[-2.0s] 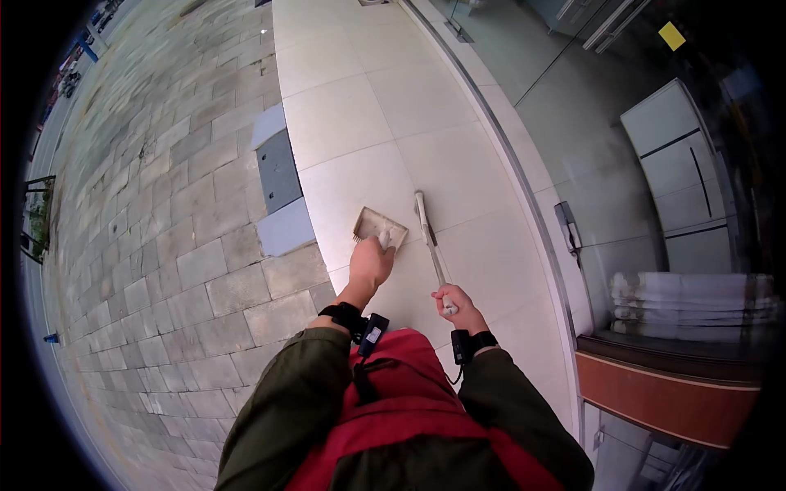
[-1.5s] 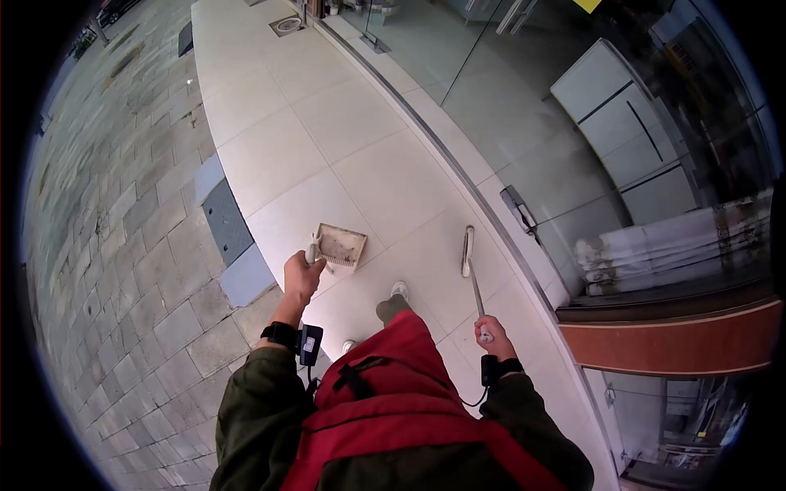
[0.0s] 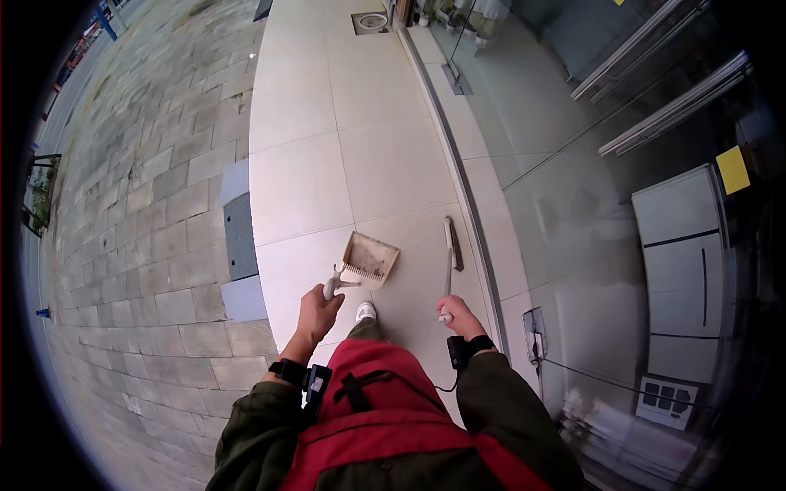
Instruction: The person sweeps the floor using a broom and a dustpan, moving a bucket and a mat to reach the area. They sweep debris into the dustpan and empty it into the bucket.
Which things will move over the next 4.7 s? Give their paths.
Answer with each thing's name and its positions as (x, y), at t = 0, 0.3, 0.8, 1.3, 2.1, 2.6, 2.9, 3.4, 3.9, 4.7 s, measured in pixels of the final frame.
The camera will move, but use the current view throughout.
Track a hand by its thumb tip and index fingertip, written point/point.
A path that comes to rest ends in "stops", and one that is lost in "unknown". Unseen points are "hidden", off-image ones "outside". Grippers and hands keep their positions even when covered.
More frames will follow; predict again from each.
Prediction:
beige long-handled dustpan: (367, 260) (365, 236) (378, 215) (385, 208) (363, 250) (329, 299) (302, 342) (227, 379) (187, 399) (180, 309)
white broom with metal handle: (450, 260) (455, 223) (434, 184) (445, 189) (414, 231) (446, 255) (390, 284) (298, 313) (292, 307) (232, 261)
left hand: (339, 296)/(332, 297) (345, 274)/(334, 280) (346, 272)/(338, 276) (336, 273)/(332, 275) (339, 299)/(336, 300) (327, 366)/(316, 369) (316, 401)/(307, 405) (266, 446)/(272, 448) (233, 445)/(240, 449) (210, 386)/(214, 392)
right hand: (440, 308)/(441, 305) (479, 289)/(480, 285) (474, 241)/(470, 227) (459, 260)/(464, 242) (454, 270)/(452, 269) (500, 294)/(499, 291) (418, 307)/(420, 303) (377, 355)/(369, 338) (354, 292)/(355, 288) (280, 250)/(281, 248)

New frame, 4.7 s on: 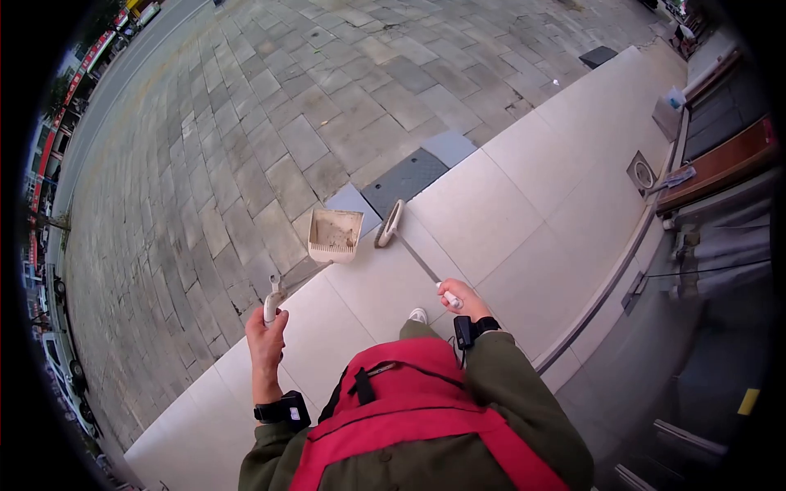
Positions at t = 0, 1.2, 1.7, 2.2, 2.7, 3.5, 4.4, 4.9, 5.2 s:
beige long-handled dustpan: (334, 236) (452, 161) (507, 143) (536, 161) (571, 184) (608, 207) (572, 228) (522, 271) (524, 279)
white broom with metal handle: (404, 243) (491, 176) (545, 200) (539, 141) (579, 240) (621, 256) (572, 335) (563, 310) (552, 318)
left hand: (284, 313)/(280, 316) (393, 183)/(388, 176) (467, 153)/(459, 148) (482, 150)/(479, 147) (527, 168)/(522, 163) (578, 182)/(576, 181) (516, 223)/(511, 215) (473, 260)/(471, 249) (473, 275)/(468, 266)
right hand: (442, 290)/(444, 289) (508, 230)/(508, 235) (526, 251)/(525, 252) (533, 182)/(533, 184) (553, 289)/(551, 291) (590, 293)/(594, 293) (528, 371)/(531, 368) (546, 358)/(544, 361) (534, 347)/(536, 349)

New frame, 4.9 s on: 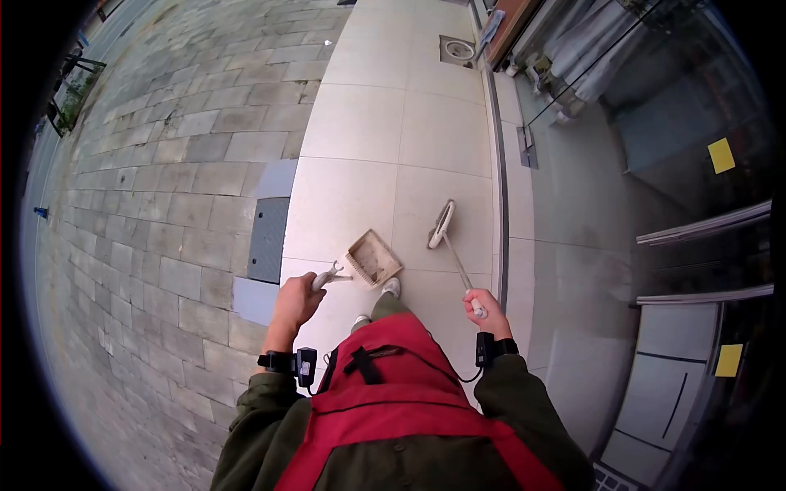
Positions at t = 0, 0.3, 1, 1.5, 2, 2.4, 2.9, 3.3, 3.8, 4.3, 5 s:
beige long-handled dustpan: (372, 260) (381, 265) (401, 233) (388, 249) (376, 276) (376, 296) (367, 313) (364, 323) (353, 350) (353, 353) (304, 325)
white broom with metal handle: (450, 247) (450, 256) (475, 195) (442, 210) (413, 217) (432, 258) (421, 262) (396, 284) (381, 319) (455, 292) (463, 312)
left hand: (323, 293)/(315, 286) (335, 304)/(326, 299) (356, 295)/(353, 295) (356, 305)/(355, 304) (357, 345)/(351, 347) (344, 350)/(338, 348) (333, 341)/(333, 337) (335, 349)/(335, 345) (332, 384)/(328, 383) (334, 385)/(332, 384) (289, 413)/(286, 413)
right hand: (471, 297)/(472, 300) (457, 292)/(460, 293) (472, 245)/(472, 236) (483, 265)/(480, 256) (452, 276)/(445, 261) (517, 301)/(508, 291) (454, 324)/(451, 311) (486, 335)/(472, 316) (449, 351)/(436, 338) (497, 347)/(491, 332) (449, 316)/(453, 318)

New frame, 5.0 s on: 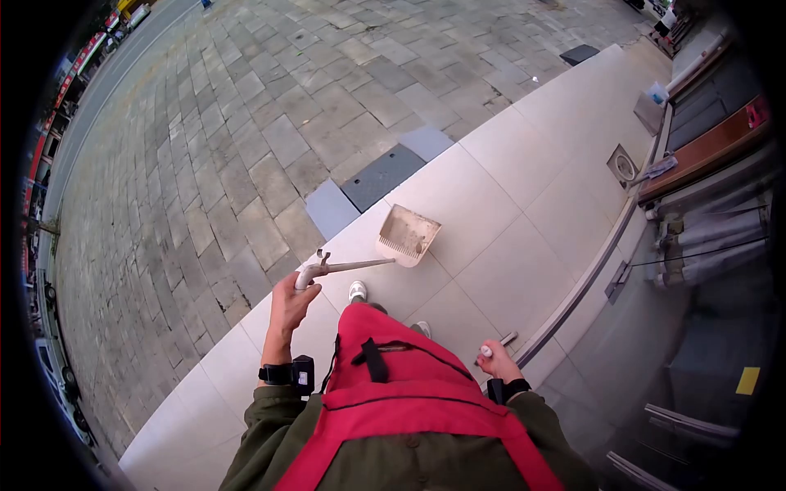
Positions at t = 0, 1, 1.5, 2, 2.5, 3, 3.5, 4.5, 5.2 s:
beige long-handled dustpan: (407, 237) (328, 96) (418, 83) (478, 50) (507, 40) (537, 27) (544, 34) (587, 51) (590, 62)
white broom with metal handle: (497, 347) (430, 163) (499, 225) (505, 106) (554, 158) (530, 82) (546, 121) (582, 116) (579, 110)
left hand: (318, 288)/(313, 287) (272, 137)/(268, 137) (342, 93)/(339, 94) (424, 51)/(417, 52) (464, 33)/(459, 34) (497, 14)/(491, 14) (514, 24)/(508, 24) (571, 39)/(566, 40) (581, 53)/(577, 52)
right hand: (484, 341)/(485, 346) (444, 239)/(452, 235) (480, 224)/(484, 227) (514, 145)/(513, 147) (535, 169)/(538, 171) (535, 100)/(534, 103) (522, 143)/(527, 149) (580, 147)/(579, 147) (585, 144)/(584, 143)

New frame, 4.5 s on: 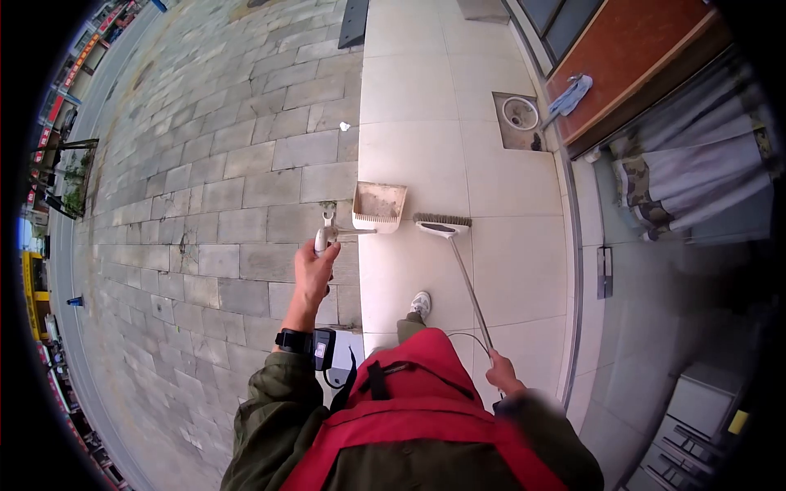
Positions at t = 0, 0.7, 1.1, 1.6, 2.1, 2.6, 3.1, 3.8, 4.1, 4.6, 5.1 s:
beige long-handled dustpan: (378, 207) (400, 181) (431, 163) (508, 139) (544, 119) (545, 110) (535, 101) (527, 93) (520, 95) (493, 84) (424, 95)
white broom with metal handle: (457, 254) (445, 241) (532, 262) (579, 290) (590, 194) (596, 149) (569, 121) (550, 97) (565, 111) (528, 128) (505, 120)
left hand: (337, 245)/(332, 249) (369, 191)/(364, 197) (407, 183)/(398, 186) (455, 148)/(447, 153) (518, 142)/(510, 146) (518, 119)/(510, 121) (503, 107)/(498, 108) (507, 109)/(502, 110) (507, 115)/(499, 116) (455, 126)/(446, 133) (397, 149)/(388, 154)
right hand: (492, 370)/(490, 351) (495, 336)/(491, 322) (508, 354)/(515, 345) (558, 312)/(562, 304) (561, 210)/(561, 208) (588, 184)/(590, 184) (605, 171)/(604, 169) (570, 129)/(568, 130) (604, 171)/(599, 170) (523, 166)/(524, 165) (552, 210)/(548, 200)

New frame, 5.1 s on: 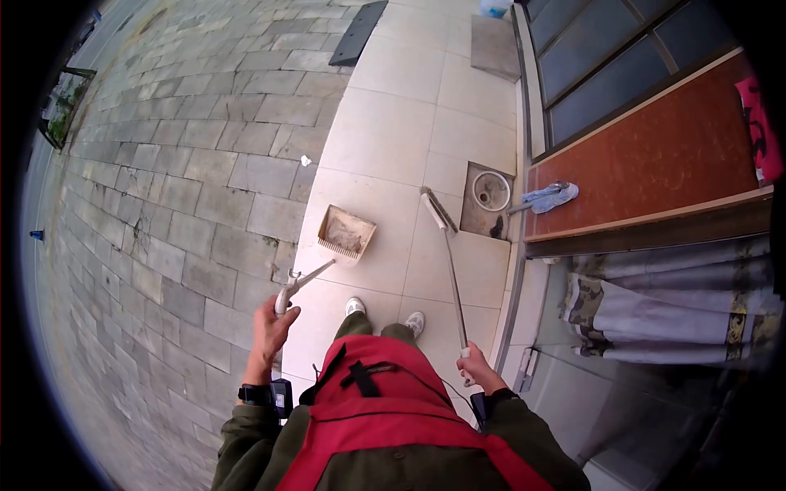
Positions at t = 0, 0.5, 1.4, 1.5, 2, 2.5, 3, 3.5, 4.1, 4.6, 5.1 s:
beige long-handled dustpan: (345, 236) (295, 227) (206, 204) (213, 196) (285, 153) (344, 121) (334, 100) (316, 88) (323, 87) (309, 96) (309, 100)
white broom with metal handle: (448, 247) (403, 258) (288, 272) (311, 242) (355, 151) (400, 130) (425, 154) (399, 112) (364, 111) (382, 160) (397, 149)
left hand: (296, 309)/(289, 308) (249, 304)/(246, 305) (183, 287)/(190, 290) (186, 278)/(191, 282) (220, 215)/(219, 220) (280, 151)/(274, 152) (277, 115)/(274, 115) (278, 98)/(277, 99) (277, 106)/(274, 107) (257, 118)/(252, 118) (264, 107)/(264, 107)
right hand: (458, 364)/(460, 346) (433, 345)/(434, 328) (357, 276)/(356, 273) (382, 251)/(376, 245) (417, 188)/(418, 188) (469, 192)/(463, 188) (404, 195)/(408, 194) (394, 170)/(403, 165) (380, 174)/(384, 163) (405, 244)/(410, 229) (372, 205)/(390, 203)

